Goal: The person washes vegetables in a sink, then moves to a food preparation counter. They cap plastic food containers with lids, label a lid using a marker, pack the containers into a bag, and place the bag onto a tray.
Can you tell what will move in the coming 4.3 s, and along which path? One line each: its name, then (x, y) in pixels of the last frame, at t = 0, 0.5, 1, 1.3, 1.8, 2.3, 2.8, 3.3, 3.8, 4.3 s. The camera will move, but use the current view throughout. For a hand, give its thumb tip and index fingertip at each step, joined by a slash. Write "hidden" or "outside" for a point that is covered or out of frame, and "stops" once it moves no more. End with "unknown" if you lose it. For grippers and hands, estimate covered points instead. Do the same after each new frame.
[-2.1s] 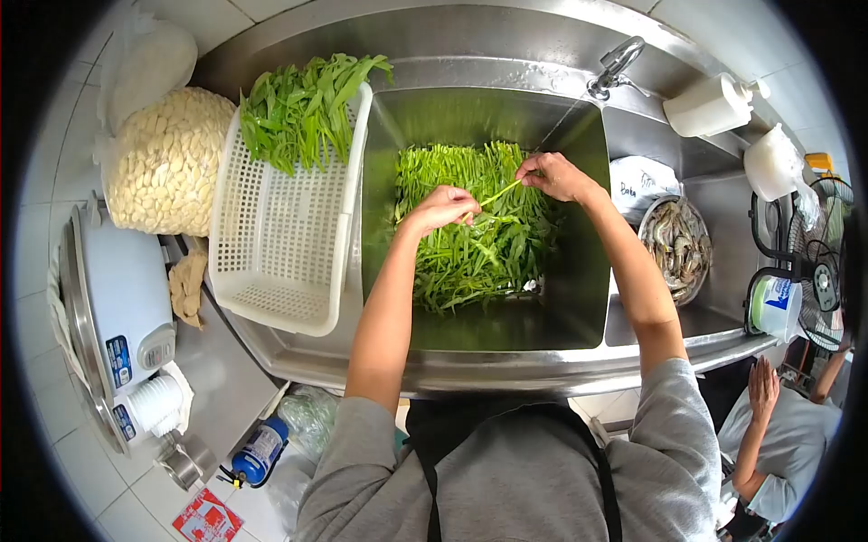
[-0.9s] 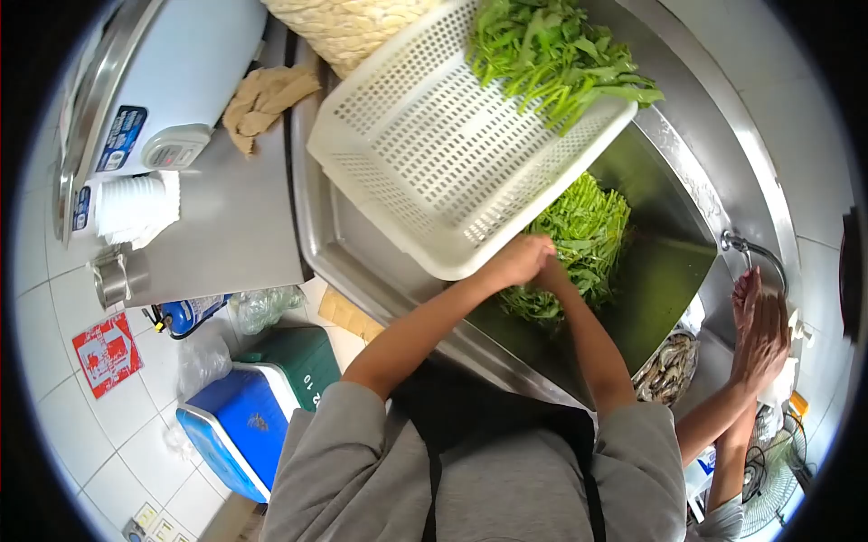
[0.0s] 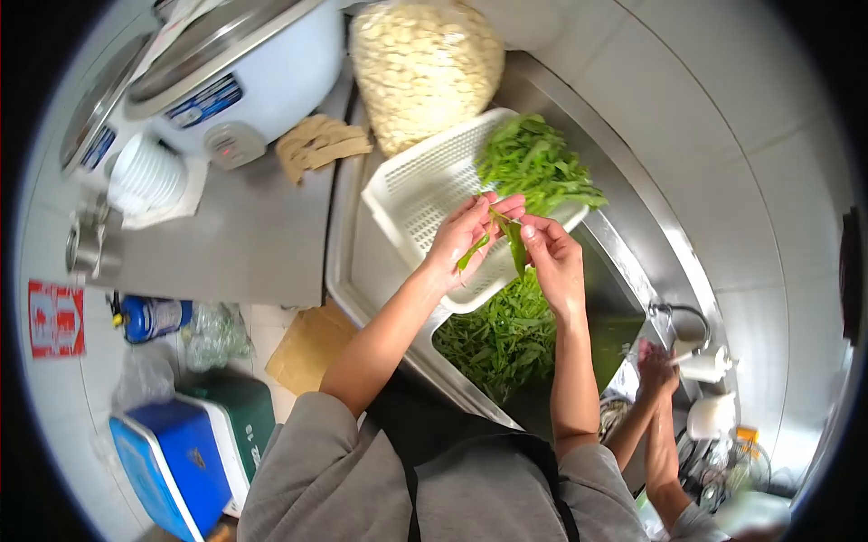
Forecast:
single water spinach stem: (499, 230) (371, 248) (211, 319) (162, 344) (145, 346) (105, 325) (99, 313) (95, 302) hidden hidden
tan wiping cloth: (320, 144) (320, 144) (320, 144) (307, 161) (159, 259) (160, 256) (160, 256) (160, 256) (156, 259) (111, 236)
steel lid of white rice cooker: (102, 102) (102, 102) (102, 102) (102, 102) (102, 102) (101, 105) (84, 81) (98, 106) stops
left hand: (482, 198)/(498, 198) (330, 226)/(342, 218) (207, 236)/(219, 226) (150, 303)/(160, 300) (130, 316)/(137, 310) (96, 302)/(101, 299) (93, 269)/(98, 268) (92, 277)/(97, 275) (91, 273)/(96, 271) (87, 265)/(92, 264)
right hand: (527, 227)/(520, 222) (421, 270)/(420, 263) (278, 195)/(290, 185) (287, 165)/(286, 139) (149, 274)/(143, 253) (87, 86)/(90, 75) unknown

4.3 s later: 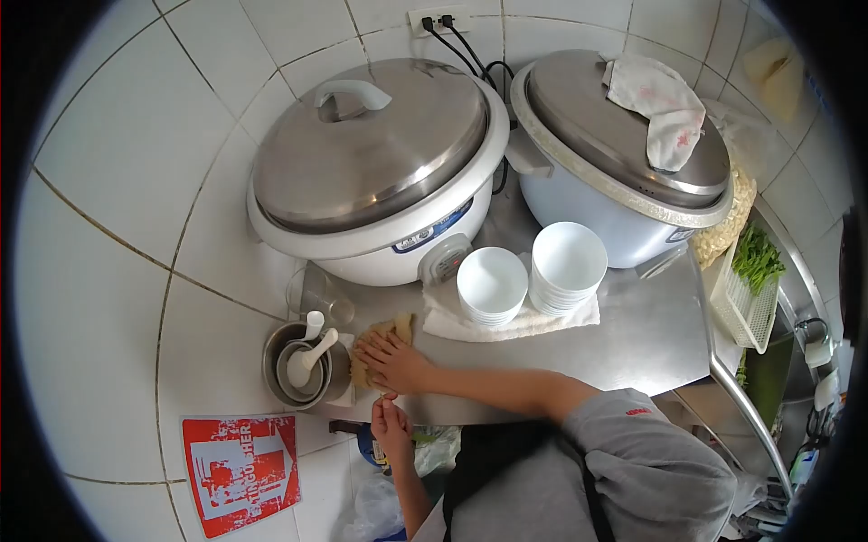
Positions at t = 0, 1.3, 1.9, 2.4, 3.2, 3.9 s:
single water spinach stem: hidden (585, 348) hidden hidden (378, 442) (675, 370)
black power plug: (429, 24) (429, 24) (429, 24) (429, 23) (416, 49) (416, 49)
left hand: (385, 402)/(394, 398) (572, 350)/(575, 345) (412, 450)/(413, 446) (385, 421)/(392, 415) (384, 441)/(385, 437) (663, 359)/(662, 351)
right hand: (375, 382)/(361, 355) (611, 368)/(601, 359) (436, 46)/(447, 50) (435, 33)/(438, 33) (420, 33)/(421, 33) (687, 377)/(680, 347)

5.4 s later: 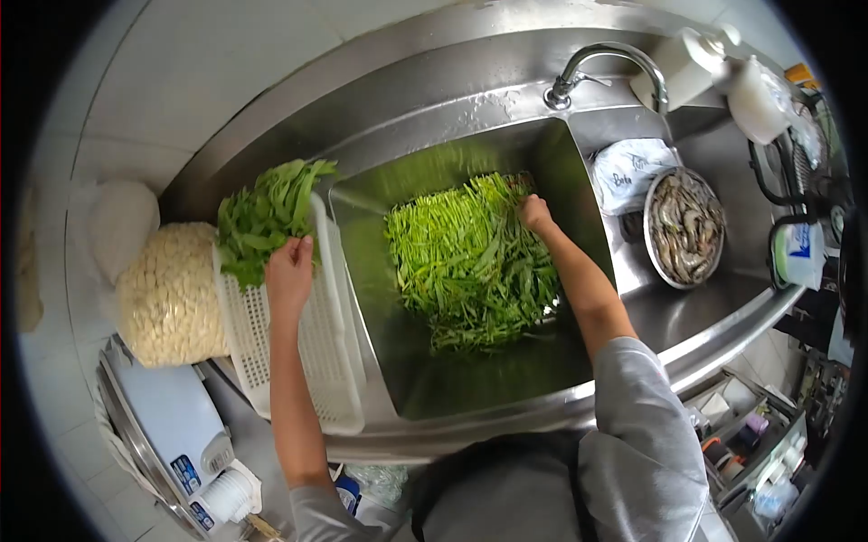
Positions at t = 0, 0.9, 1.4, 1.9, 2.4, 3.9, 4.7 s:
large bunch of water spinach: (522, 237) (576, 224) (641, 209) (637, 301) (603, 310) (585, 304) (620, 324)

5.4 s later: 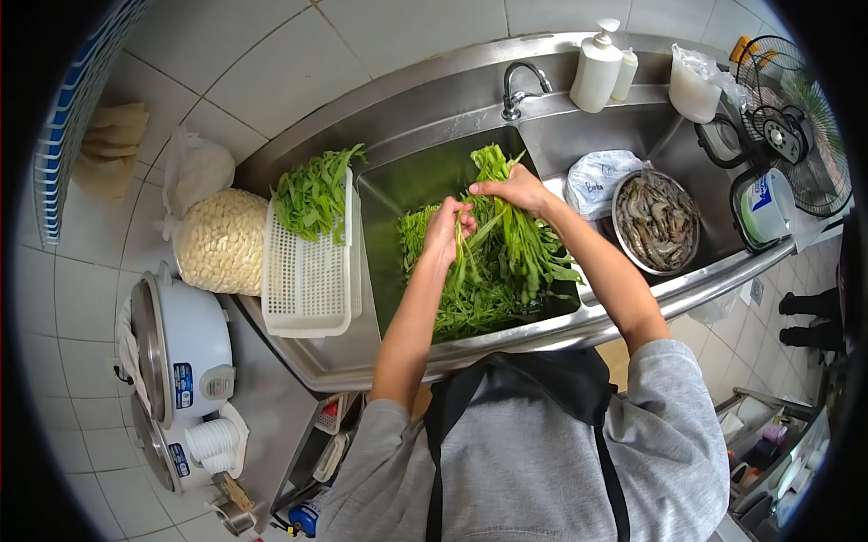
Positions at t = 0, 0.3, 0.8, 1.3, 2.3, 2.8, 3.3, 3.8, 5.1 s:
large bunch of water spinach: (521, 220) (518, 224) (521, 232) (519, 232) (481, 230) (458, 210) (449, 220) (460, 260) (411, 261)
small bunch of water spinach stems: hidden hidden (451, 233) (423, 246) (448, 251) (418, 269) (416, 277) (410, 314) (391, 326)
left hand: (457, 203)/(464, 205) (476, 202)/(480, 210) (444, 238)/(438, 242) (417, 250)/(415, 250) (458, 238)/(453, 237) (421, 252)/(423, 254) (402, 247)/(409, 250) (398, 272)/(402, 275) (365, 275)/(374, 275)
right hand: (476, 189)/(487, 191) (483, 198)/(487, 197) (505, 238)/(499, 226) (507, 235)/(497, 220) (454, 211)/(463, 216) (427, 191)/(432, 194) (426, 218)/(426, 218) (434, 238)/(440, 242) (347, 247)/(366, 237)

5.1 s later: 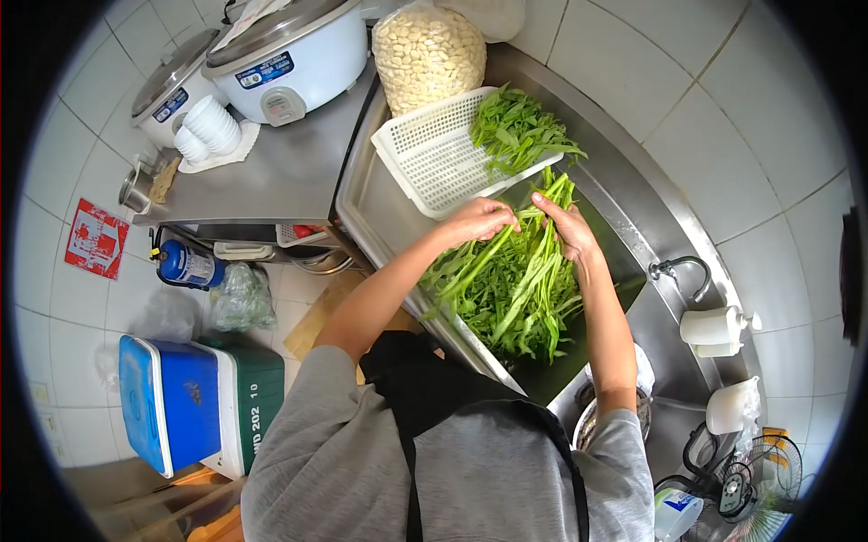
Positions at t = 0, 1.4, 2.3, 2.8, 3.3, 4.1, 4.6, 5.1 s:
large bunch of water spinach: (542, 257) (556, 278) (554, 264) (553, 264) (556, 281) (552, 280) (556, 269) (550, 264)
small bunch of water spinach stems: (472, 264) (466, 255) (475, 267) (474, 266) (465, 255) (489, 283) (485, 284) (479, 281)
left hand: (511, 220)/(513, 229) (507, 237)/(496, 231) (519, 255)/(517, 253) (499, 219)/(496, 229) (504, 233)/(495, 230) (526, 273)/(524, 271) (523, 258)/(516, 269) (515, 241)/(511, 249)
right hand: (536, 196)/(538, 206) (547, 255)/(554, 248) (552, 226)/(552, 228) (548, 220)/(551, 225) (543, 255)/(556, 252) (558, 246)/(553, 242) (555, 221)/(550, 224) (547, 217)/(550, 225)

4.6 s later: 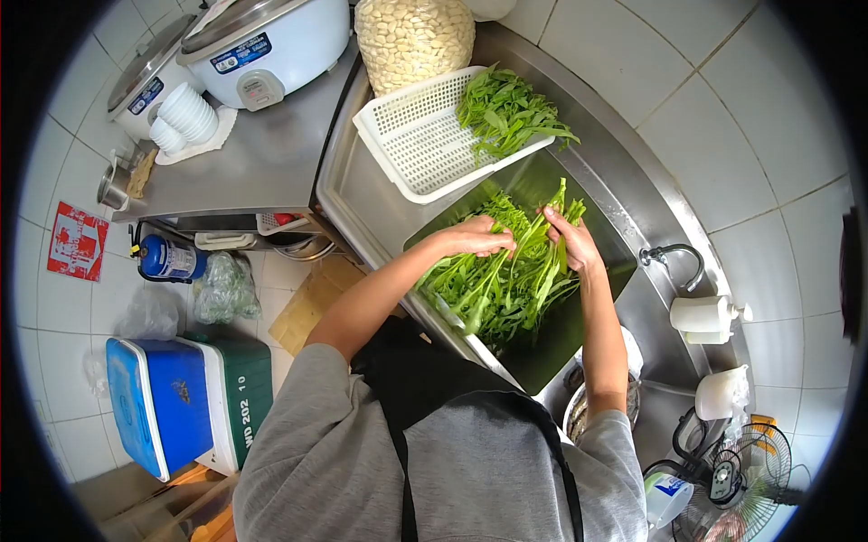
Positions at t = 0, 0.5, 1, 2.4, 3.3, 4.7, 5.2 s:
large bunch of water spinach: (549, 257) (543, 252) (557, 272) (560, 277) hidden hidden hidden
small bunch of water spinach stems: (475, 274) (469, 269) (450, 268) (506, 233) (603, 279) (598, 282) (620, 285)
curved chrome faucet: (684, 251) (684, 251) (684, 251) (684, 251) (666, 252) stops
left hand: (514, 247)/(507, 257) (506, 228)/(501, 236) (471, 212)/(472, 229) (540, 201)/(533, 211) (638, 273)/(636, 275) (621, 268)/(621, 271) (646, 279)/(643, 283)
right hand: (549, 209)/(543, 211) (539, 203)/(542, 211) (575, 235)/(573, 244) (574, 251)/(590, 262) (657, 278)/(667, 268) (631, 269)/(630, 264) (659, 276)/(656, 276)

